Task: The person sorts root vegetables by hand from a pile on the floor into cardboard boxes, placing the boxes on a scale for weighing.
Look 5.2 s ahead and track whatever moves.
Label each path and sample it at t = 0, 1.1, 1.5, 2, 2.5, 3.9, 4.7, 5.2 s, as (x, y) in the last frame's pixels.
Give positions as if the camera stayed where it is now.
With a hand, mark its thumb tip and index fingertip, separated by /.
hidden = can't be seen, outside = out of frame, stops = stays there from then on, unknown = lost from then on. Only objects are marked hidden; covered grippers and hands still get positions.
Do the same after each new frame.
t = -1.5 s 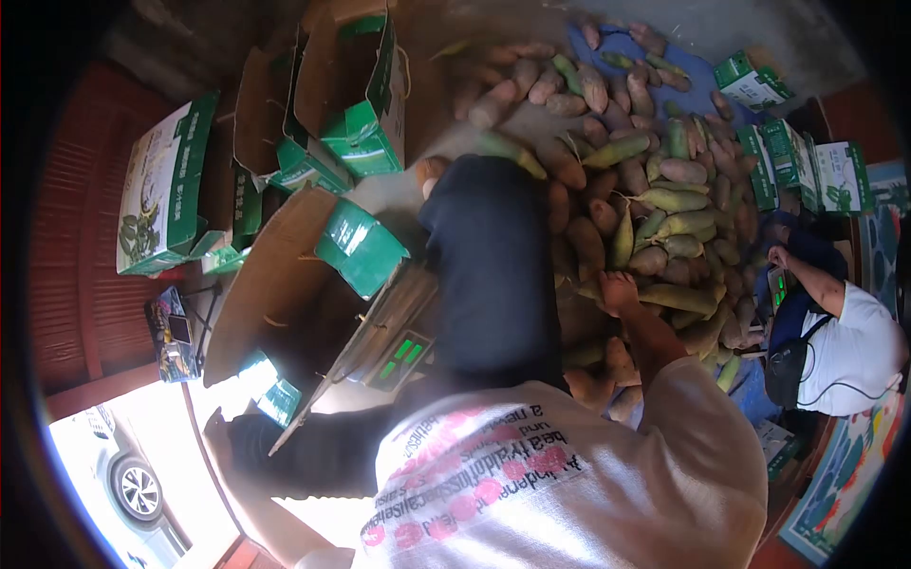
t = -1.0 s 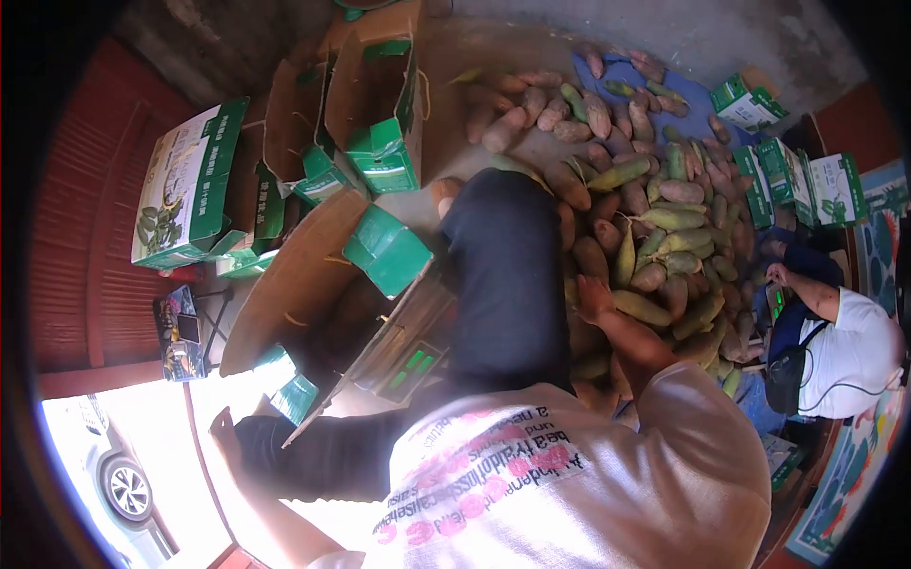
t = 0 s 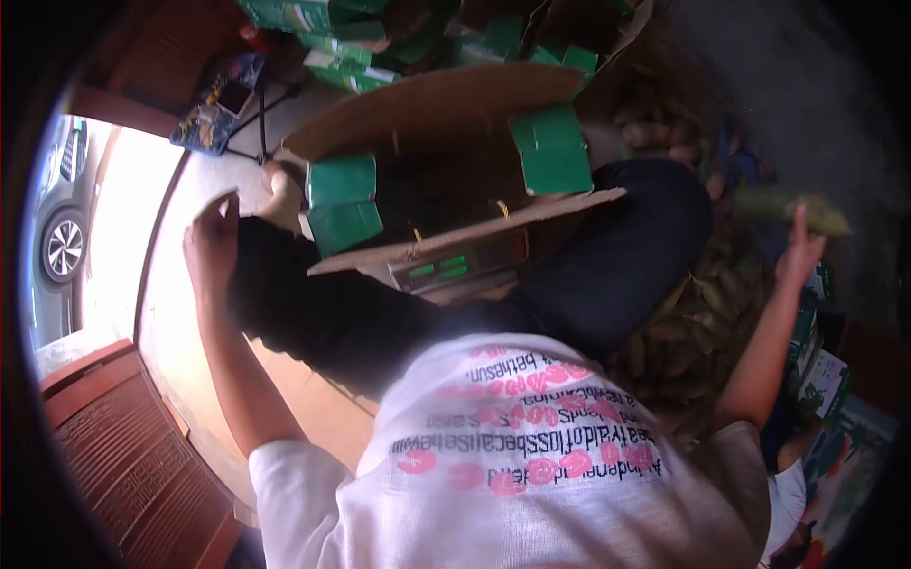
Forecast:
open green cardboard box: (448, 178) (437, 198) (455, 181) (456, 170) stops
long tapered green radish: hidden hidden hidden (652, 338) (652, 338) (616, 349) (693, 294) (737, 91)
left hand: (234, 200)/(230, 192) (319, 131)/(324, 123) (319, 126)/(323, 118) (242, 109)/(263, 106) (276, 216)/(277, 186) (218, 270)/(208, 272) (207, 307)/(218, 302) (195, 222)/(194, 203)
right hand: (800, 208)/(811, 204) (446, 211)/(433, 193) (427, 190)/(415, 168) (777, 225)/(768, 217) (658, 293)/(660, 288) (612, 354)/(628, 336) (660, 305)/(674, 291) (739, 160)/(749, 126)

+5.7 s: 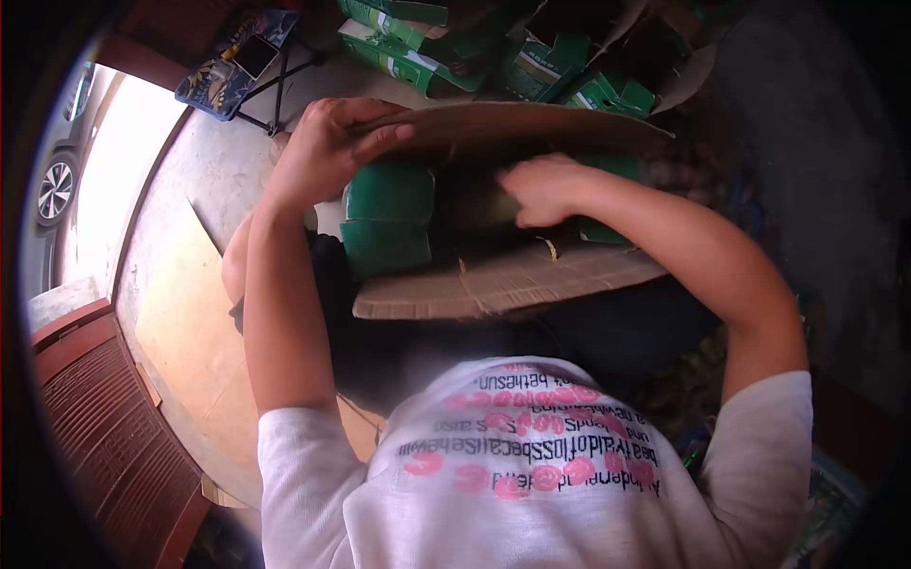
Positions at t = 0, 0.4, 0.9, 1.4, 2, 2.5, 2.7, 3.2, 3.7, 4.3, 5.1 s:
open green cardboard box: (491, 206) (500, 223) (496, 197) (496, 197) (496, 197) (496, 197) (496, 197) (496, 197) (498, 202) (494, 222) (501, 205)
left hand: (407, 132)/(399, 118) (398, 136)/(392, 128) (335, 77)/(351, 65) (250, 188)/(248, 171) (219, 187)/(217, 173) (217, 199)/(215, 186) (224, 194)/(224, 178) (325, 86)/(334, 68) (397, 144)/(416, 121) (391, 137)/(403, 118) (248, 106)/(254, 116)
right hand: (525, 215)/(511, 183) (508, 211)/(491, 188) (763, 300)/(756, 288) (598, 379)/(607, 367) (599, 338)/(616, 320) (611, 316)/(626, 298) unknown

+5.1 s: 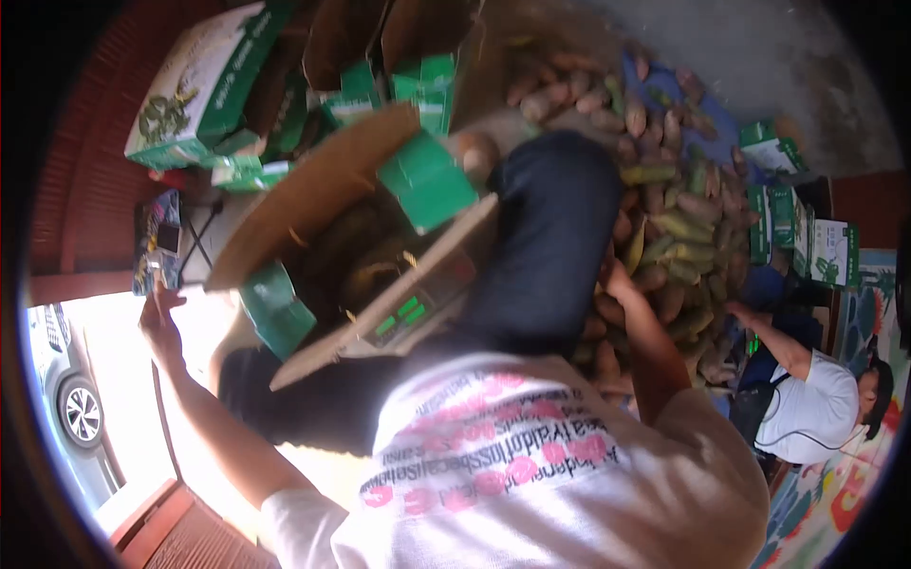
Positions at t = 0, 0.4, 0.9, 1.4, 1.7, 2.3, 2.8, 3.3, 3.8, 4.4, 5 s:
brown sweet potato: hidden hidden hidden hidden hidden (604, 262) (650, 91) (304, 253) hidden hidden hidden
left hand: (161, 289)/(171, 291) (189, 333)/(192, 327) (198, 335)/(200, 330) (192, 337)/(194, 331) (179, 322)/(171, 304) unknown
right hand: (598, 267)/(594, 259) (573, 311)/(573, 303) (581, 340)/(576, 317) (588, 331)/(591, 312) (584, 328)/(585, 311) (582, 301)/(594, 274) (641, 118)/(661, 70) (342, 258)/(291, 222) (383, 229)/(367, 225) (623, 55)/(619, 26) (567, 299)/(565, 299)

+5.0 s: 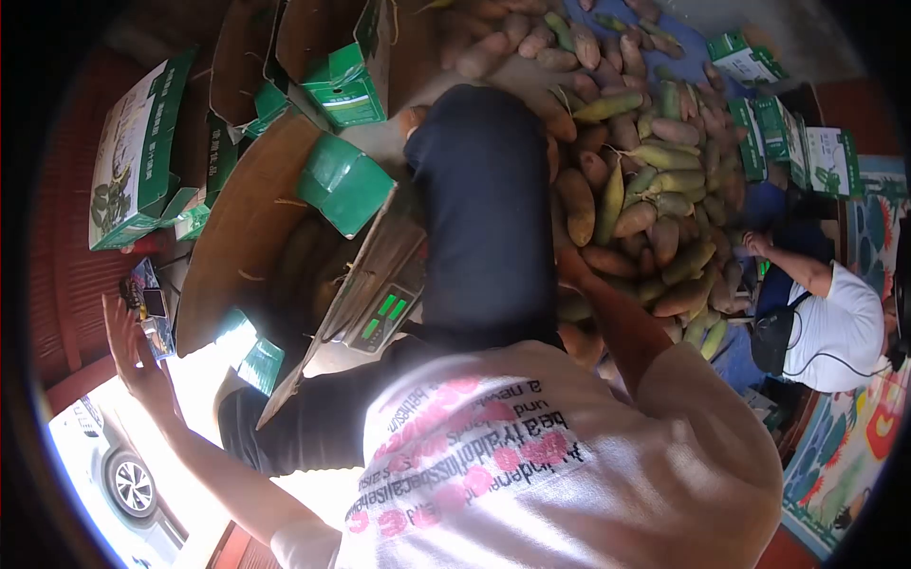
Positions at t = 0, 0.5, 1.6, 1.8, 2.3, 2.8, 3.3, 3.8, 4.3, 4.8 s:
green radish with thin root tail: (611, 203) (614, 196) (615, 210) (636, 205) (710, 75) (282, 34) hidden hidden hidden hidden
left hand: (134, 332)/(113, 302) (148, 385)/(135, 362) (177, 408)/(170, 397) (168, 403)/(160, 391) (129, 343)/(124, 323) (165, 320)/(167, 300) (186, 324)/(185, 309) (156, 331)/(173, 307) (126, 353)/(130, 322) (187, 398)/(174, 375)
right hand: (549, 259)/(548, 259) (589, 231)/(592, 222) (601, 222)/(625, 210) (618, 210)/(638, 205) (742, 78)/(729, 67) (249, 99)/(234, 39) (300, 290)/(278, 281) (351, 10)/outside (575, 258)/(572, 251) (560, 264)/(557, 258)

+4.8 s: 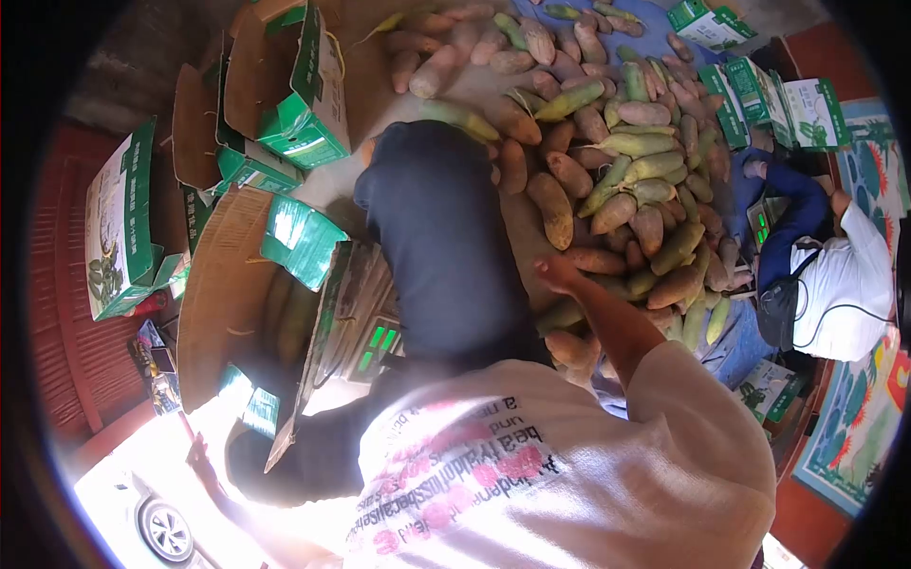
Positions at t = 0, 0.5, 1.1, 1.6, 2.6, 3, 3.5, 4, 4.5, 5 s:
open green cardboard box: (270, 316) (270, 316) (270, 316) (270, 316) (270, 316) (270, 316) (290, 320) (275, 322) stops
large pinkish sweet potato: (603, 317) (603, 317) (595, 312) (557, 268) (241, 145) (291, 327) (326, 297) stops
left hand: (200, 448)/(186, 429) (209, 455)/(207, 439) (200, 464)/(193, 451) (188, 429)/(187, 421) (137, 402)/(123, 379) (179, 389)/(172, 375) (187, 385)/(182, 373) (157, 411)/(155, 383) stops
right hand: (540, 273)/(537, 266) (584, 276)/(582, 269) (590, 331)/(600, 304) (546, 264)/(562, 248) (187, 216)/(199, 140) (297, 334)/(268, 320) (242, 335)/(219, 321) (386, 81)/(365, 72) (377, 97)/(355, 85) (505, 28)/(423, 21)

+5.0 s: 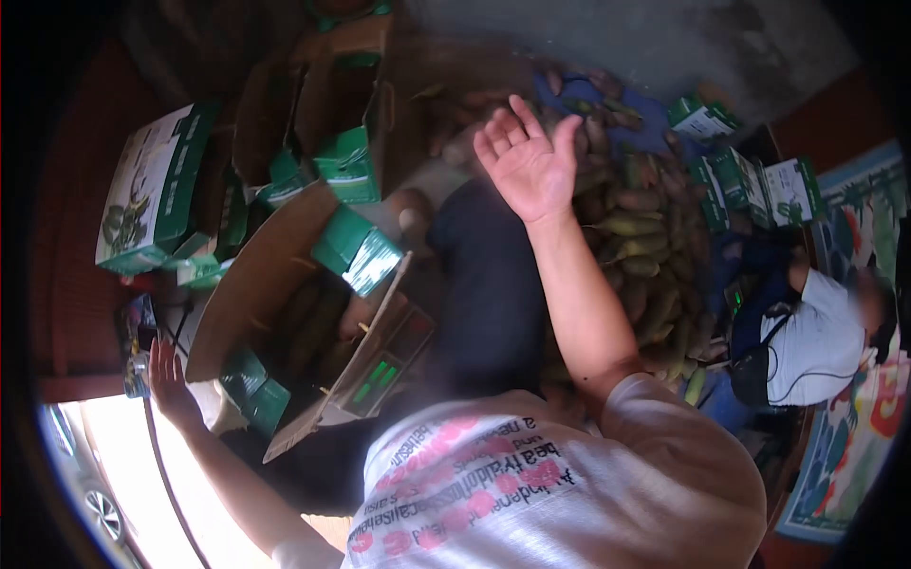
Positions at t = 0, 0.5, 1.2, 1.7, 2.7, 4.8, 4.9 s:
left hand: (149, 373)/(153, 342) (146, 372)/(151, 341) (141, 378)/(144, 347) (112, 405)/(109, 370) (211, 332)/(203, 329) (221, 538)/(211, 525) (201, 498)/(192, 481)
right hand: (571, 119)/(522, 102) (576, 131)/(544, 117) (584, 141)/(559, 129) (588, 118)/(553, 103) (344, 312)/(348, 316) (268, 189)/(257, 183) (267, 167)/(256, 162)

